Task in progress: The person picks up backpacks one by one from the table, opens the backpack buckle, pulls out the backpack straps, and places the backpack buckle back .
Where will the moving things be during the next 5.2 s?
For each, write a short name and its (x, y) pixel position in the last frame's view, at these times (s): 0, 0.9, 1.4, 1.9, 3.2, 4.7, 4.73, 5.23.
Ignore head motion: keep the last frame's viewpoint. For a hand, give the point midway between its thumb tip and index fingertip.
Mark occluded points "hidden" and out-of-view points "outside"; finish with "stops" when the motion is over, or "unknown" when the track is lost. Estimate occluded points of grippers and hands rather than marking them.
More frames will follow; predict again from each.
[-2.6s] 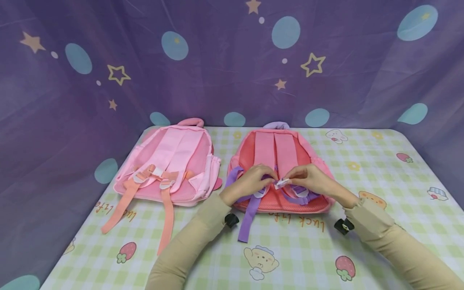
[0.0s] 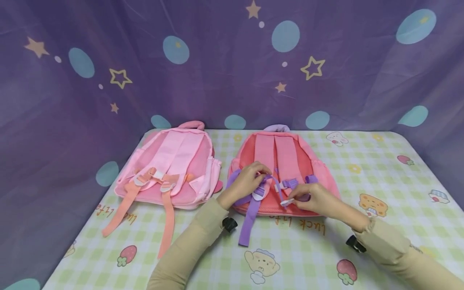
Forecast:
coral backpack with purple straps: (281, 172) (281, 171) (280, 172) (281, 172) (281, 171) (317, 176) (319, 176) (328, 176)
left hand: (263, 174) (264, 179) (256, 188) (245, 193) (242, 194) (280, 198) (281, 198) (291, 198)
right hand: (286, 202) (291, 203) (301, 198) (301, 196) (302, 197) (348, 203) (349, 204) (360, 203)

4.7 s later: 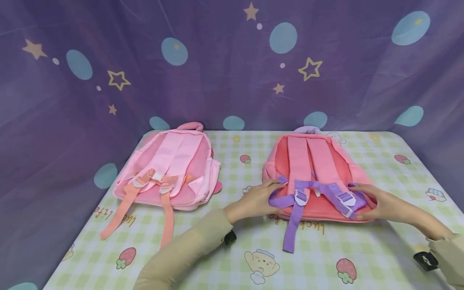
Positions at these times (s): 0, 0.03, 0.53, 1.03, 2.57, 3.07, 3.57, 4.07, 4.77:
coral backpack with purple straps: (316, 176) (317, 175) (326, 176) (340, 177) (369, 173) (370, 173) stops
left hand: (279, 198) (280, 198) (290, 198) (304, 199) (338, 195) (337, 193) (321, 194) (301, 193) (262, 183)
right hand: (347, 203) (348, 203) (359, 203) (373, 202) (406, 198) unknown

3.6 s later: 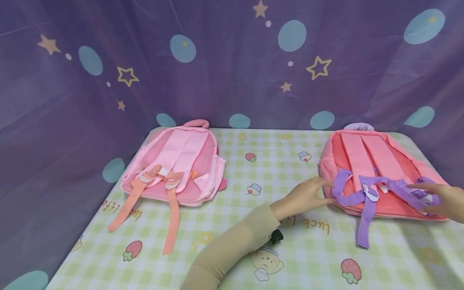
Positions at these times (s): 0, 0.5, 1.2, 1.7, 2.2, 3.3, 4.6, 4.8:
left hand: (328, 193) (307, 192) (268, 181) (241, 179) (213, 179) (162, 182) (141, 179) (141, 180)
right hand: (403, 201) (350, 189) (301, 184) (276, 184) (255, 186) (215, 191) (192, 188) (192, 189)

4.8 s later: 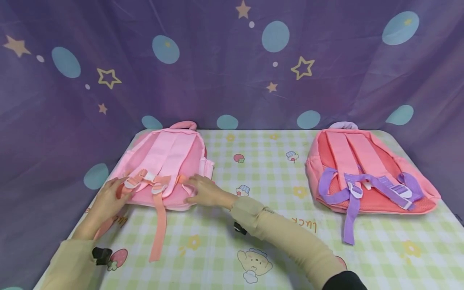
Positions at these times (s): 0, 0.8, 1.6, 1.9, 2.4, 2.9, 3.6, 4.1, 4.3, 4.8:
light pink backpack with peach straps: (162, 167) (167, 168) (185, 169) (195, 169) (210, 169) (224, 168) (240, 169) (250, 168) stops
left hand: (125, 186) (129, 190) (148, 192) (159, 192) (176, 193) (189, 194) (208, 198) (218, 199) stops
right hand: (178, 192) (185, 195) (206, 197) (217, 198) (236, 198) (251, 198) (272, 198) (283, 198) stops

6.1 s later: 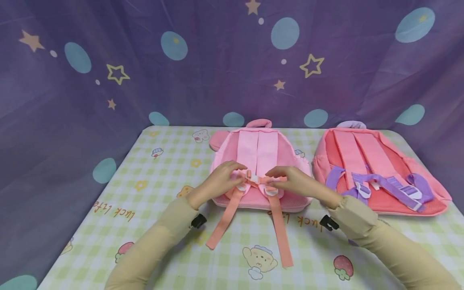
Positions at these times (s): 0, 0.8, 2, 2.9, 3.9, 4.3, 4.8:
left hand: (240, 174) (245, 173) (246, 173) (247, 173) (240, 169) (236, 166) (234, 164)
right hand: (262, 180) (254, 178) (251, 177) (254, 175) (263, 175) stops

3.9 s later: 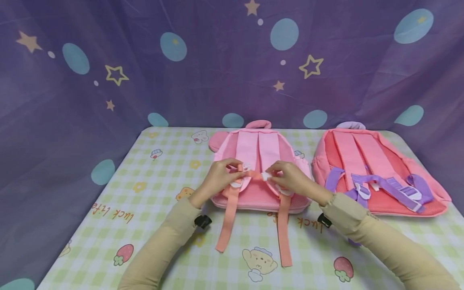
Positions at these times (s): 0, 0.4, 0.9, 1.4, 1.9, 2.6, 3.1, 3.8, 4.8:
right hand: (262, 176) (262, 177) (262, 179) (265, 173) (260, 168) (251, 169) stops

